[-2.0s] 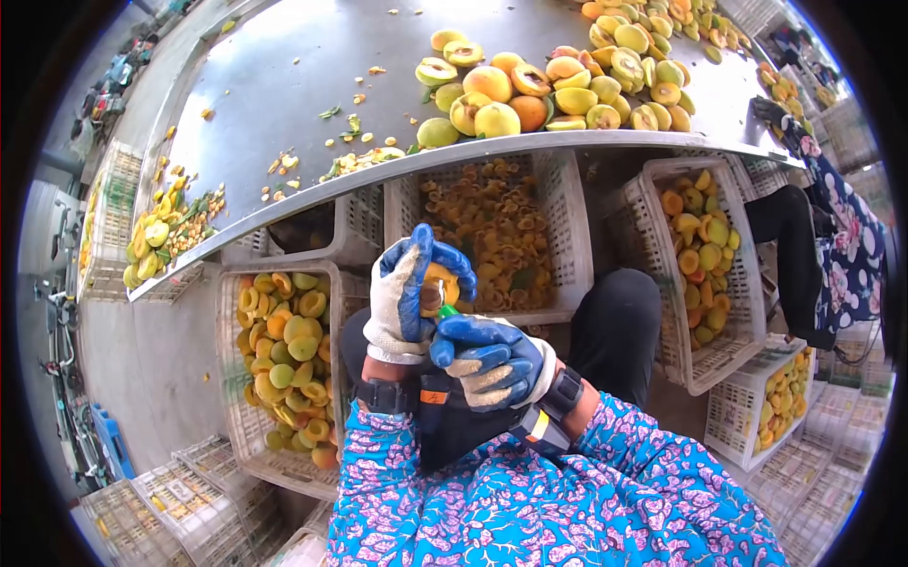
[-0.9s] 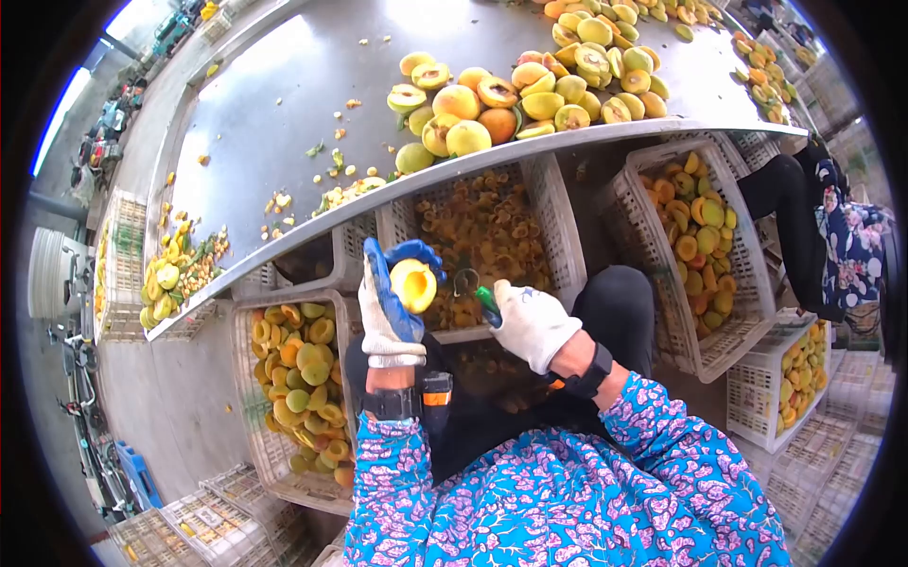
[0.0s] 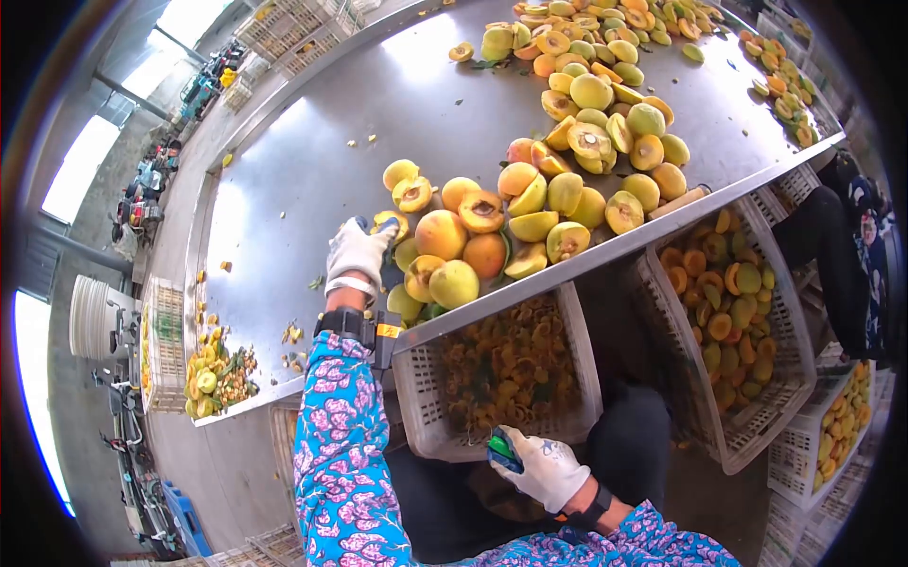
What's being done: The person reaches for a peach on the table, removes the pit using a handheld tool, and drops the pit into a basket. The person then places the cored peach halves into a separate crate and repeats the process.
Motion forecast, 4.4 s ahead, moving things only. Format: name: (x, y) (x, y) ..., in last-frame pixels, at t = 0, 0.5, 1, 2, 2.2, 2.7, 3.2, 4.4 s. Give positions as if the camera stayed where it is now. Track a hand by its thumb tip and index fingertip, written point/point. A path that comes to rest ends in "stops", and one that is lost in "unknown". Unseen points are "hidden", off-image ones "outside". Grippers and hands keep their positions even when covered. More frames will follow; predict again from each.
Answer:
green-handled pitting tool: (498, 447) (500, 436) (409, 475) (435, 468) (440, 472) (429, 475) (443, 489) (428, 508)
yellow peach half: (389, 225) (316, 314) (372, 469) (403, 470) (413, 473) (405, 470) (421, 482) (418, 488)
left hand: (391, 231)/(364, 227) (298, 315)/(317, 296) (323, 438)/(362, 427) (377, 431)/(412, 440) (390, 432)/(425, 444) (372, 439)/(408, 443) (393, 443)/(435, 459) (389, 451)/(428, 466)
right hand: (494, 463)/(504, 432) (490, 455)/(505, 447) (411, 494)/(430, 482) (435, 490)/(444, 477) (437, 492)/(441, 479) (421, 497)/(433, 490) (430, 506)/(436, 507) (428, 527)/(433, 535)

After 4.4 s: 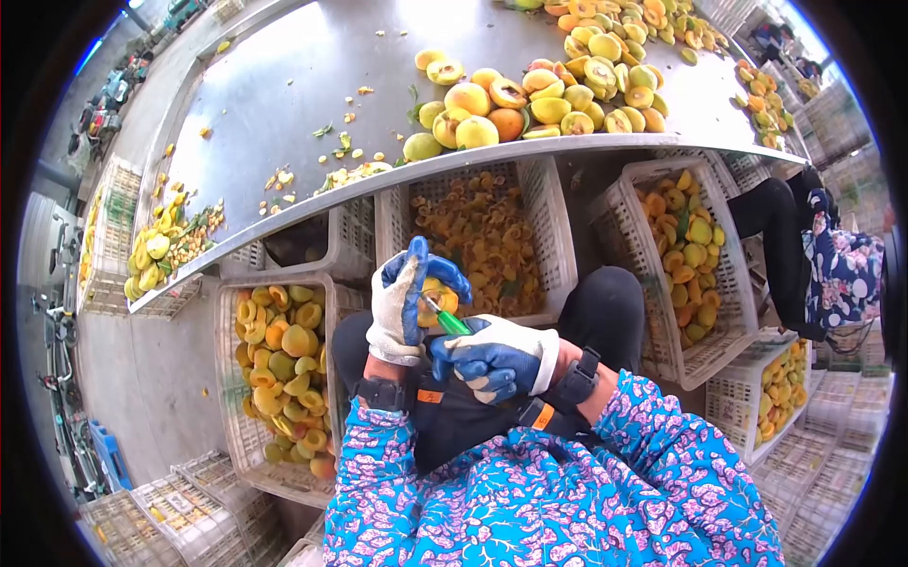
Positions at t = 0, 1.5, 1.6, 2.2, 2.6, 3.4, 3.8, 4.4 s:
green-handled pitting tool: (450, 322) (484, 298) (499, 300) (496, 308) (490, 294) (428, 286) (423, 309) (436, 318)
yellow peach half: (437, 301) (425, 271) (413, 273) hidden hidden hidden hidden hidden
yellow peach half: (444, 71) (444, 71) (444, 71) (444, 71) (449, 70) (400, 259) (402, 283) (419, 292)
left hand: (416, 246)/(449, 276) (378, 224)/(424, 233) (357, 232)/(407, 234) (367, 114)/(351, 107) (459, 72)/(438, 63) (354, 237)/(400, 219) (372, 252)/(403, 246) (404, 250)/(437, 265)
right hand: (447, 348)/(450, 363) (485, 314)/(494, 318) (490, 314)/(504, 312) (498, 315)/(507, 321) (492, 302)/(503, 306) (421, 312)/(444, 299) (414, 334)/(422, 319) (425, 341)/(424, 335)

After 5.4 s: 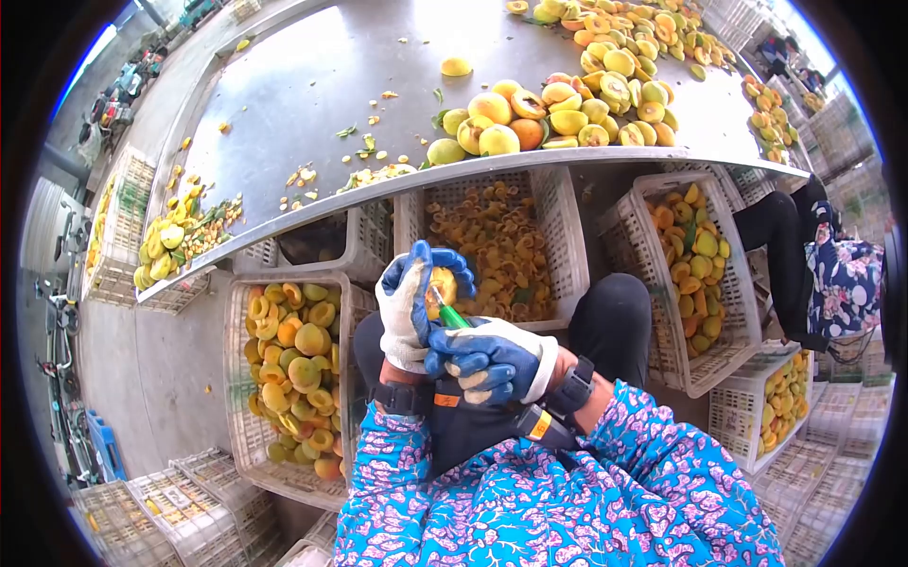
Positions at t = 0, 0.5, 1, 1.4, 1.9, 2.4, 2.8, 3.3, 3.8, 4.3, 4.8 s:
green-handled pitting tool: (451, 316) (453, 323) (482, 316) (505, 299) (503, 314) (495, 296) (498, 301) (447, 273) (435, 305) (456, 320) (469, 321)
yellow peach half: (441, 289) (449, 293) (477, 293) (439, 267) hidden hidden hidden hidden hidden hidden hidden
yellow peach half: (455, 67) (455, 67) (455, 67) (455, 67) (455, 67) (463, 69) (397, 87) (413, 256) (419, 280) (441, 295) (452, 298)
left hand: (421, 248)/(453, 259) (447, 260)/(459, 261) (484, 248)/(491, 269) (420, 224)/(452, 235) (261, 316)/(256, 317) (470, 71)/(469, 48) (396, 67)/(408, 67) (373, 222)/(416, 207) (385, 243)/(422, 247) (426, 244)/(459, 268) (446, 245)/(471, 272)
right hand: (449, 336)/(440, 354) (453, 335)/(450, 364) (481, 328)/(476, 351) (506, 313)/(498, 343) (505, 322)/(512, 325) (493, 301)/(503, 306) (495, 309)/(504, 311) (445, 297)/(463, 281) (428, 328)/(436, 317) (447, 342)/(447, 348) (465, 335)/(459, 359)

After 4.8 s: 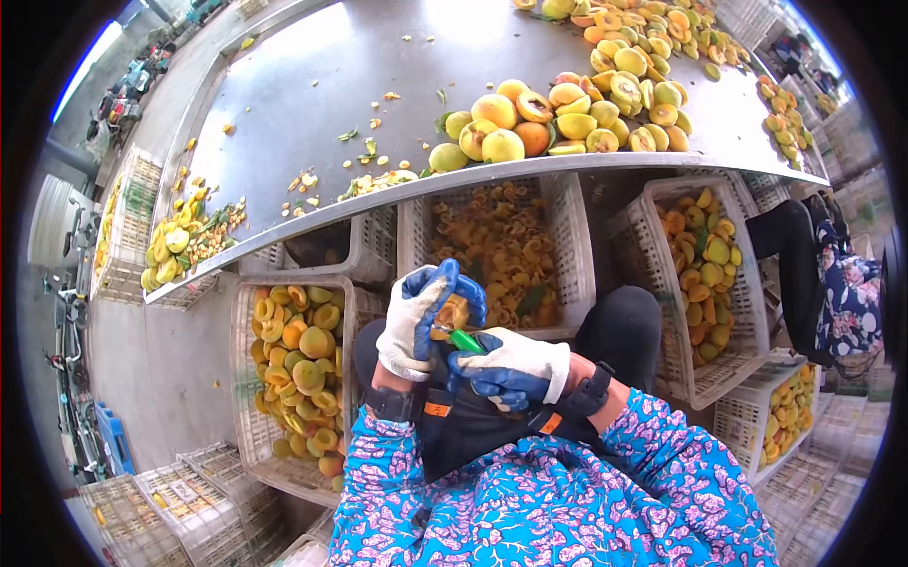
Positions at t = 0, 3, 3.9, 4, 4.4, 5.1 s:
green-handled pitting tool: (464, 340) (553, 304) (488, 308) (483, 314) (489, 305) (480, 306)
yellow-green peach half: (474, 139) (496, 267) (469, 284) stops
left hand: (442, 263)/(467, 290) (508, 242)/(545, 244) (431, 244)/(475, 245) (432, 244)/(471, 249) (440, 242)/(475, 247) (439, 244)/(471, 254)
right hand: (458, 355)/(453, 378) (526, 307)/(516, 318) (483, 330)/(502, 321) (473, 344)/(490, 340) (477, 330)/(490, 320) (475, 323)/(470, 343)

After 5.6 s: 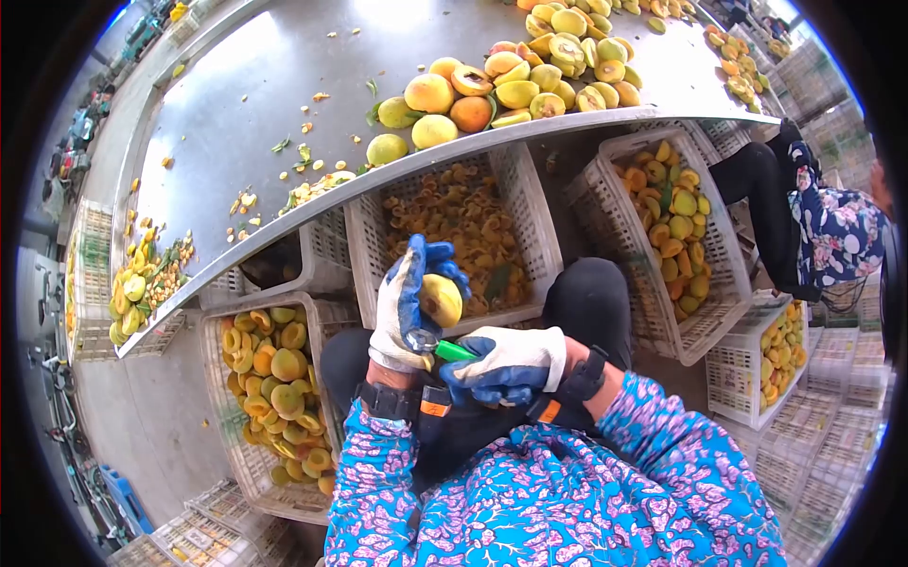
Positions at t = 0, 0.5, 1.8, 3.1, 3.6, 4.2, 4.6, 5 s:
green-handled pitting tool: (451, 350) (458, 298) (449, 317) (450, 329) (447, 320) (464, 325) (488, 290) (490, 307)
yellow-green peach half: (440, 299) (428, 276) (436, 294) (434, 308) (431, 300) (452, 308) (416, 278) hidden
left hand: (410, 242)/(443, 252) (377, 242)/(421, 228) (405, 247)/(445, 260) (425, 252)/(461, 281) (414, 243)/(453, 269) (457, 252)/(468, 273) (374, 235)/(418, 241) (213, 346)/(206, 345)
right hand: (449, 365)/(456, 377) (446, 324)/(456, 321) (434, 341)/(438, 348) (453, 345)/(440, 378) (447, 335)/(438, 365) (466, 343)/(461, 367) (477, 311)/(480, 328) (486, 321)/(500, 318)

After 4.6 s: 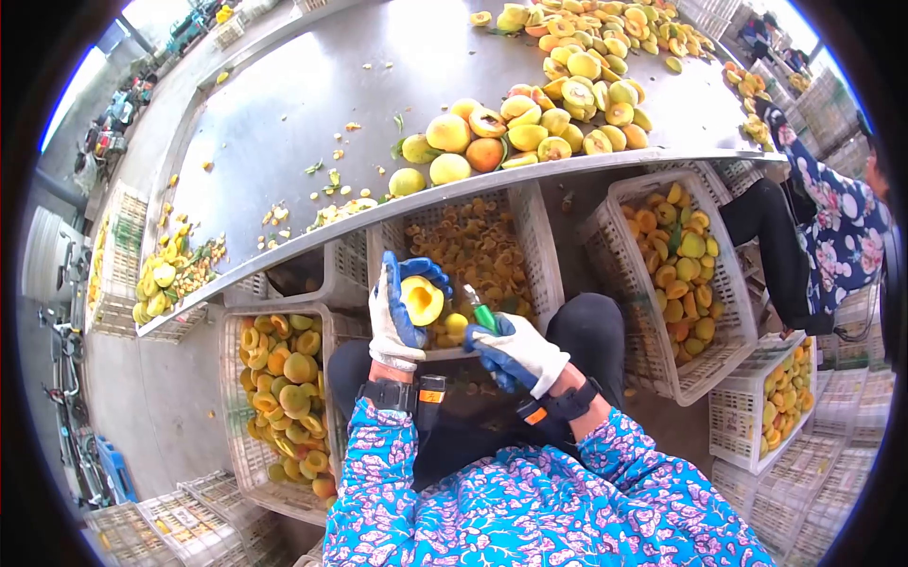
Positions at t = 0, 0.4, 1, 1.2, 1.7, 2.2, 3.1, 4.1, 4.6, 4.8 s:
green-handled pitting tool: (482, 315) (487, 332) (485, 331) (491, 325) (483, 326) (484, 318) (412, 325) (432, 318) (483, 320) (475, 339)
greenish peach half: (406, 183) (406, 183) (410, 176) (402, 185) (420, 178) (352, 199) (391, 300) (414, 293) (324, 312) hidden
left hand: (387, 258)/(425, 267) (234, 336)/(228, 335) (424, 187)/(405, 159) (393, 166)/(384, 155) (422, 177)/(407, 153) (339, 176)/(364, 172) (348, 270)/(385, 266) (382, 253)/(418, 264) (293, 284)/(311, 268) (238, 335)/(230, 331)
right hand: (470, 333)/(473, 349) (482, 344)/(496, 343) (481, 342)/(497, 339) (484, 339)/(498, 338) (476, 339)/(491, 340) (475, 330)/(487, 331) (412, 344)/(428, 331) (438, 331)/(429, 363) (474, 332)/(486, 334) (471, 350)/(484, 348)

